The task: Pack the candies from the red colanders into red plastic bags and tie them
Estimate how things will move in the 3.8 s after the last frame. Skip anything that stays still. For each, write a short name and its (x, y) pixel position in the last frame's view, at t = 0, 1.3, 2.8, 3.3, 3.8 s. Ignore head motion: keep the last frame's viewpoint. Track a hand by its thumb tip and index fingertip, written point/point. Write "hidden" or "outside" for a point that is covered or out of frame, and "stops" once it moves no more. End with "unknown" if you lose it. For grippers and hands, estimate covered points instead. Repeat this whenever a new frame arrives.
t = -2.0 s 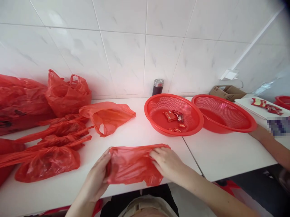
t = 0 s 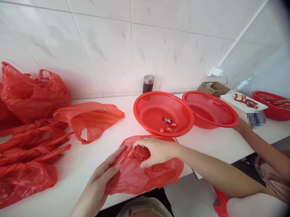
red plastic bag: (144, 169) (143, 173) (142, 172) (139, 175) (144, 179)
large red candy packet: (142, 153) (148, 161) stops
dark red wrapped candies: (167, 121) (164, 125) (134, 162) hidden hidden
small red wrapped candies: (167, 129) (167, 129) (165, 129) (133, 164) hidden
left hand: (122, 163)/(124, 147) (118, 168)/(121, 153) (119, 161)/(120, 147) (118, 158)/(116, 143) (114, 194)/(111, 204)
right hand: (144, 162)/(134, 146) (166, 134)/(161, 120) (165, 134)/(165, 131) (137, 158)/(134, 148) (176, 161)/(171, 160)

